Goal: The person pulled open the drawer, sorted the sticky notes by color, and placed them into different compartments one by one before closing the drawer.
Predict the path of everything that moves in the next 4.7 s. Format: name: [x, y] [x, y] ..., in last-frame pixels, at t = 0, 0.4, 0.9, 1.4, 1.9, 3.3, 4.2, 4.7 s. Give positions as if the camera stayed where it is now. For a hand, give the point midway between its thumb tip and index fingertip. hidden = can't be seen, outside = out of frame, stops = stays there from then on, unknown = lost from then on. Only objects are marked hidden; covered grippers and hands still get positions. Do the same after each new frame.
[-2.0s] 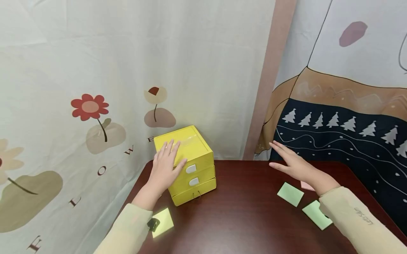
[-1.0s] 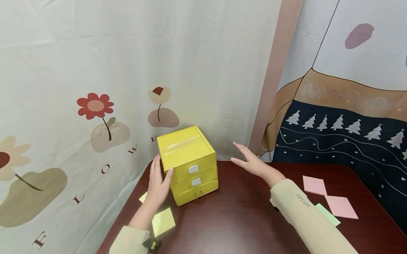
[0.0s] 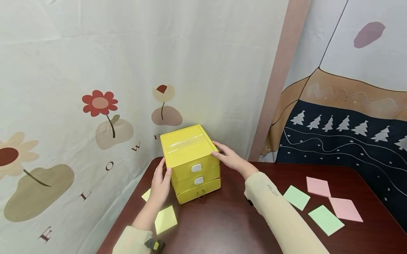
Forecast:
yellow drawer organizer box: [191, 163] [191, 163] [192, 163] [193, 163] [197, 163] [215, 163] [227, 163] [233, 164]
yellow drawer with white handle: [196, 167] [196, 167] [197, 168] [198, 168] [200, 169] [216, 170] [228, 170] [233, 171]
left hand: [161, 163] [161, 162] [161, 162] [163, 161] [167, 161] [184, 159] [197, 158] [202, 157]
right hand: [207, 147] [206, 147] [207, 147] [208, 148] [212, 149] [231, 153] [246, 154] [251, 155]

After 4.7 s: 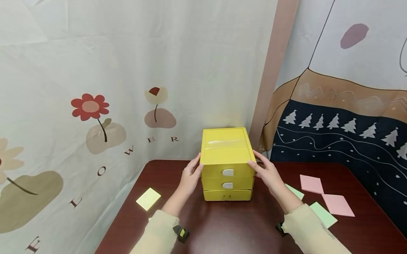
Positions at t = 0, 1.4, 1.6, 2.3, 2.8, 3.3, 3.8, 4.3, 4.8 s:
yellow drawer organizer box: [228, 164] [243, 165] [244, 165] stops
yellow drawer with white handle: [228, 171] [243, 172] [245, 172] stops
left hand: [196, 158] [212, 158] [213, 158] [214, 156] [214, 156] [214, 156] [217, 157] [232, 168] [241, 173]
right hand: [246, 155] [264, 156] [264, 155] [265, 154] stops

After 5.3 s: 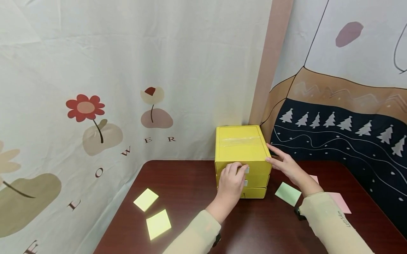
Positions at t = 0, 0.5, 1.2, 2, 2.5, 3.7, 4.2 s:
left hand: [241, 170] [240, 171] [240, 171] [240, 173] [241, 177] [243, 183] [243, 186]

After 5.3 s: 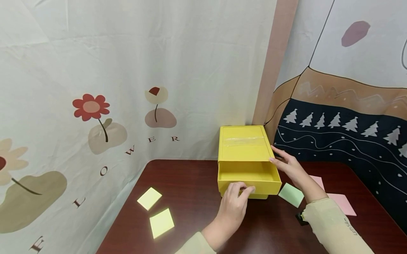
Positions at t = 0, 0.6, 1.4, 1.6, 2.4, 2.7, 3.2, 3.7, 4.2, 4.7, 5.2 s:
yellow sticky note pad: [162, 223] [162, 223] [162, 223] [162, 223] [162, 223] [162, 223] [162, 223] [166, 220] [165, 220] [166, 217] [168, 214]
left hand: [248, 191] [247, 193] [216, 189] [200, 186] [169, 201] [167, 212] [163, 217] [163, 219] [163, 219] [163, 216] [159, 207]

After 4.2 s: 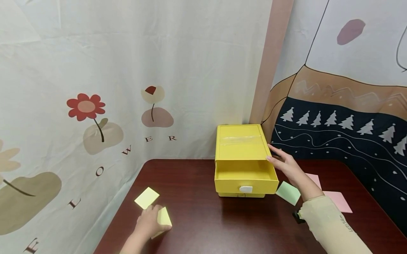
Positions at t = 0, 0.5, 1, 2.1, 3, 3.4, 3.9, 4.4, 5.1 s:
yellow sticky note pad: [162, 220] [162, 217] [163, 214] [167, 209] [173, 198] [176, 193] [181, 188] [184, 185] [189, 178]
left hand: [160, 219] [160, 216] [156, 207] [161, 207] [164, 200] [166, 195] [170, 190] [172, 189] [178, 182]

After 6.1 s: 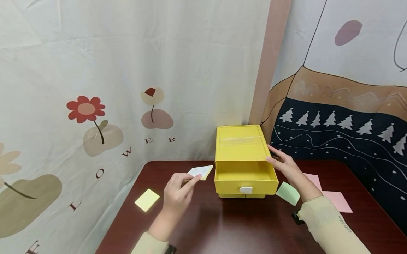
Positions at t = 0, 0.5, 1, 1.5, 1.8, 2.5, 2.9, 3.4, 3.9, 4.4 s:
yellow sticky note pad: [200, 173] [209, 171] [218, 171] [225, 169] [231, 169] [236, 170] stops
left hand: [190, 178] [201, 177] [208, 174] [217, 173] [223, 172] [227, 170] [228, 166] [229, 166] [228, 168] [228, 170]

